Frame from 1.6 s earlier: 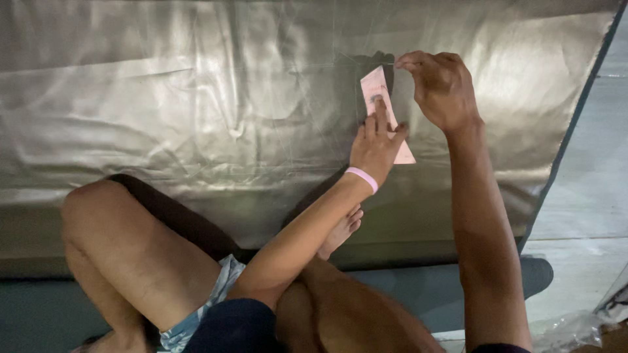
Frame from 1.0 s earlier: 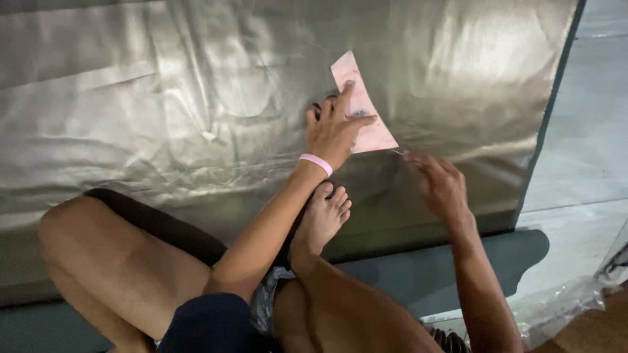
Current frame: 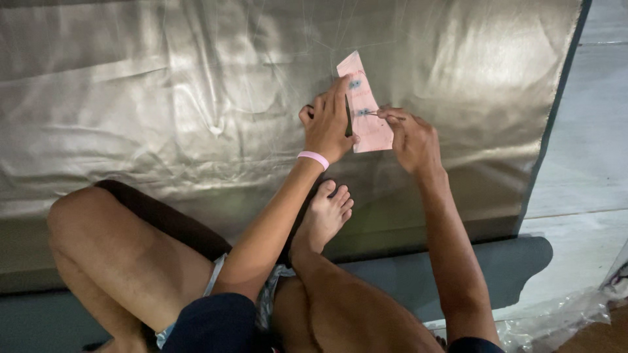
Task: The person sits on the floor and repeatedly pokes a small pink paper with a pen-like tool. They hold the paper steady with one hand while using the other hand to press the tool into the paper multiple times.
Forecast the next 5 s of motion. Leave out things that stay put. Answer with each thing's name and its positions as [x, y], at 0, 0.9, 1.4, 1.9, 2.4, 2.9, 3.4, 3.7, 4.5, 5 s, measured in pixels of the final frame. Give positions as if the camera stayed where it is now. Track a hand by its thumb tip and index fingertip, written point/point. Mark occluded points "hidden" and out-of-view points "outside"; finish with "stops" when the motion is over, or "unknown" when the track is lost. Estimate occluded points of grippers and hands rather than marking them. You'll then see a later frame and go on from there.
pink paper template: [364, 106] [366, 107] [365, 111] [336, 127] [451, 169] [451, 169] [374, 144] [360, 138] [357, 122] [357, 122]
thin pen-like marking tool: [379, 114] [371, 84] [366, 86] [408, 137] [441, 177] [469, 211] [397, 144] hidden hidden hidden
left hand: [358, 143]/[345, 77] [359, 145]/[343, 76] [357, 142]/[344, 75] [320, 125]/[301, 110] [399, 192]/[384, 155] [338, 214]/[334, 200] [353, 164]/[341, 134] [360, 159]/[340, 113] [363, 160]/[338, 108] [362, 159]/[337, 108]
right hand: [394, 117]/[383, 113] [387, 84]/[376, 80] [380, 86]/[372, 82] [448, 233]/[447, 232] [438, 273]/[439, 267] [462, 211]/[477, 198] [388, 174]/[396, 139] [384, 168]/[382, 124] [383, 159]/[379, 113] [383, 158]/[378, 114]

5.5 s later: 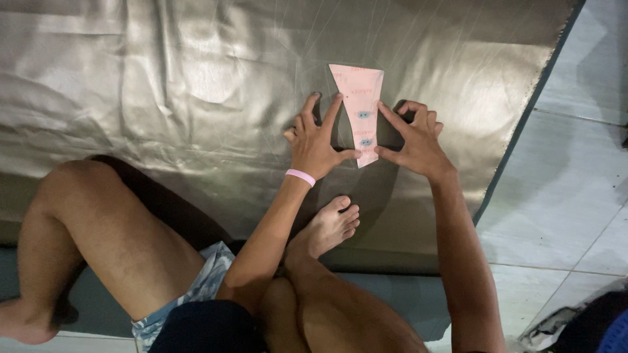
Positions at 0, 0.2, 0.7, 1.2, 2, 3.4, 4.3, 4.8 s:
pink paper template: [362, 109] [361, 111] [342, 128] [347, 129] [346, 125] [361, 128] [365, 125] [303, 127]
thin pen-like marking tool: hidden hidden [387, 106] [383, 103] [376, 98] [380, 154] [374, 127] hidden
left hand: [359, 159]/[339, 97] [356, 166]/[337, 98] [348, 169]/[362, 139] [364, 180]/[377, 160] [361, 145]/[359, 124] [360, 171]/[355, 106] [357, 170]/[361, 108] [302, 108]/[285, 113]
right hand: [378, 158]/[381, 111] [378, 158]/[380, 111] [394, 109]/[396, 100] [365, 189]/[348, 184] [385, 98]/[376, 95] [399, 164]/[383, 155] [391, 134]/[383, 129] [464, 185]/[458, 184]

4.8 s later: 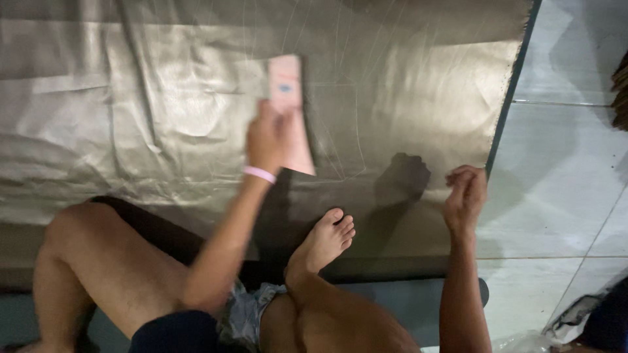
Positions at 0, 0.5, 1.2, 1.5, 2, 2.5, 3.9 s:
pink paper template: [290, 116] [383, 140] [382, 126] [382, 125] [381, 125] [379, 125] [378, 135]
left hand: [296, 107]/[281, 113] [360, 159]/[357, 123] [365, 153]/[364, 110] [365, 152]/[365, 110] [363, 149]/[362, 111] [368, 160]/[359, 111] [382, 160]/[385, 138]
right hand: [462, 171]/[456, 170] [391, 178]/[404, 146] [387, 170]/[401, 141] [387, 170]/[401, 141] [386, 169]/[400, 139] [387, 169]/[400, 139] [388, 105]/[377, 103]

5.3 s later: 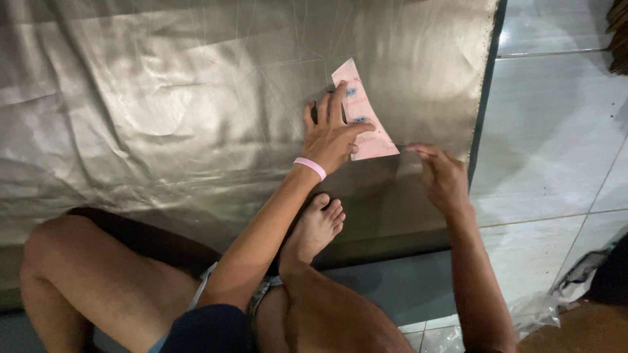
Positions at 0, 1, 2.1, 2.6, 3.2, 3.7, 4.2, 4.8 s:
pink paper template: [361, 114] [366, 118] [354, 124] [424, 111] [424, 111] [399, 83] [379, 58] [377, 62]
thin pen-like marking tool: [405, 147] [370, 96] hidden hidden [453, 159] hidden hidden hidden
left hand: [353, 152]/[370, 127] [360, 158]/[345, 89] [362, 139]/[338, 138] [352, 189]/[353, 165] [379, 194]/[405, 190] [382, 182]/[383, 174] [377, 102]/[355, 52] [378, 104]/[358, 55]
right hand: [427, 154]/[412, 147] [391, 101]/[381, 96] [438, 203]/[441, 199] [437, 191]/[442, 185] [442, 171]/[458, 153] [410, 137]/[419, 93] [396, 110]/[401, 67] [390, 114]/[399, 72]

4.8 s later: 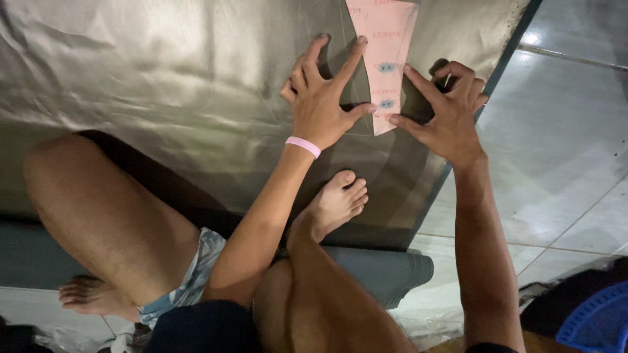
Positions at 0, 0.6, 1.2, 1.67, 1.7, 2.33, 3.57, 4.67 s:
pink paper template: [386, 57] [384, 55] [383, 55] [383, 56] [383, 55] [381, 53] [364, 44] [387, 45]
left hand: [376, 111]/[363, 47] [375, 110]/[362, 46] [374, 112]/[362, 47] [375, 112]/[361, 47] [374, 112]/[361, 47] [372, 122]/[358, 46] [391, 106]/[391, 61] [378, 108]/[395, 61]
right hand: [387, 125]/[409, 75] [388, 124]/[407, 72] [391, 127]/[405, 74] [391, 127]/[404, 75] [391, 128]/[404, 75] [392, 123]/[406, 70] [362, 8]/outside [428, 149]/[414, 140]

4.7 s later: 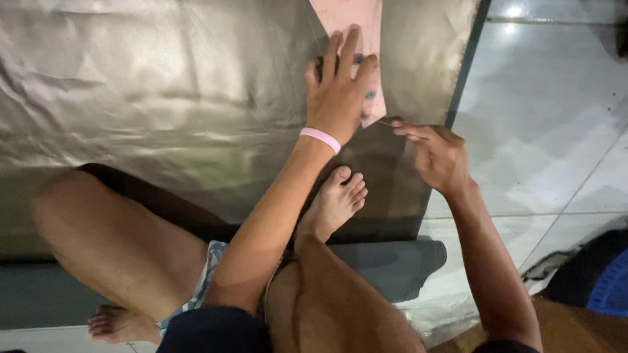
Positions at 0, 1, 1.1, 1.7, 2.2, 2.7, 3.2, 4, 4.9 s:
pink paper template: [363, 47] [367, 47] [367, 48] [367, 48] [303, 15] [406, 67] [398, 60] [338, 75] [27, 38]
thin pen-like marking tool: [391, 125] [389, 96] [386, 97] [381, 60] [498, 91] hidden hidden hidden hidden
left hand: [363, 108]/[373, 61] [371, 117]/[359, 36] [370, 115]/[360, 35] [370, 117]/[361, 32] [316, 22]/[294, 2] [373, 98]/[369, 53] [377, 97]/[374, 43] [347, 135]/[354, 87] [197, 148]/[150, 123]
right hand: [415, 140]/[400, 133] [412, 102]/[398, 96] [411, 100]/[396, 95] [404, 61]/[390, 61] [543, 107]/[524, 99] [426, 131]/[444, 110] [426, 119]/[440, 105] [395, 135]/[397, 126] [410, 135]/[420, 127]

